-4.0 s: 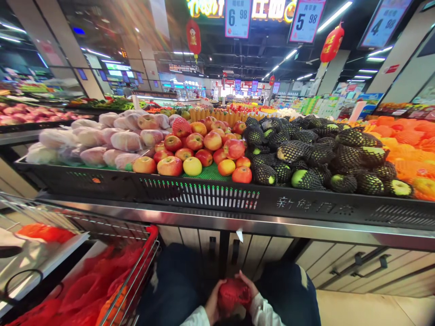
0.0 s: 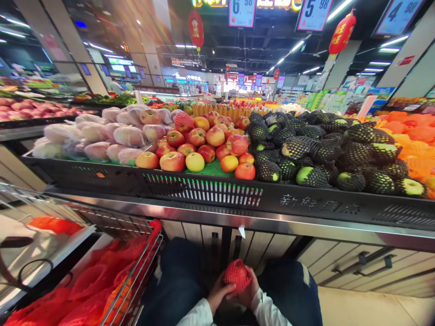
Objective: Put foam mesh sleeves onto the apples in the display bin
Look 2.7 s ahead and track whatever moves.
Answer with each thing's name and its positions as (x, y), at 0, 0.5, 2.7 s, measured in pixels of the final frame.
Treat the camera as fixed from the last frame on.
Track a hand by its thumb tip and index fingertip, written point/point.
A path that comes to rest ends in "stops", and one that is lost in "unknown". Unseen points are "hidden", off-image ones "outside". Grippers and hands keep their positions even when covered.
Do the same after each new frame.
red apple: (237, 276) (214, 234) (219, 160)
red foam mesh sleeve: (237, 274) (211, 230) (217, 157)
left hand: (234, 284)/(235, 270) (212, 249)/(199, 222) (112, 231)/(110, 236)
right hand: (245, 266)/(228, 277) (246, 260)/(234, 262) (243, 263)/(235, 267)

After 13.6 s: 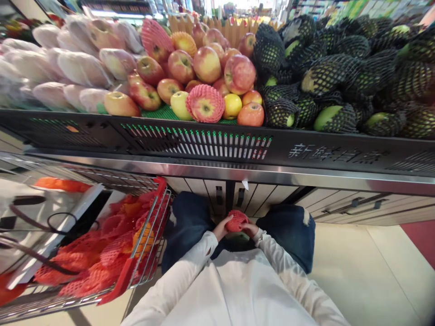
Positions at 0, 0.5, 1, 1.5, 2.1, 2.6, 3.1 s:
red-yellow apple: hidden hidden hidden (238, 221) (243, 219) (241, 224) (233, 211)
red foam mesh sleeve: (236, 221) (243, 220) (237, 221) (239, 220) (243, 220) (240, 227) (231, 213)
left hand: (234, 216)/(238, 216) (237, 220)/(233, 222) (228, 214)/(225, 212) (233, 216)/(232, 216) (239, 226)/(236, 217) (242, 241)/(240, 215) (236, 224)/(228, 202)
right hand: (240, 226)/(238, 214) (242, 218)/(241, 214) (239, 223)/(238, 216) (245, 218)/(239, 215) (247, 212)/(242, 213) (242, 214)/(239, 217) (250, 207)/(239, 215)

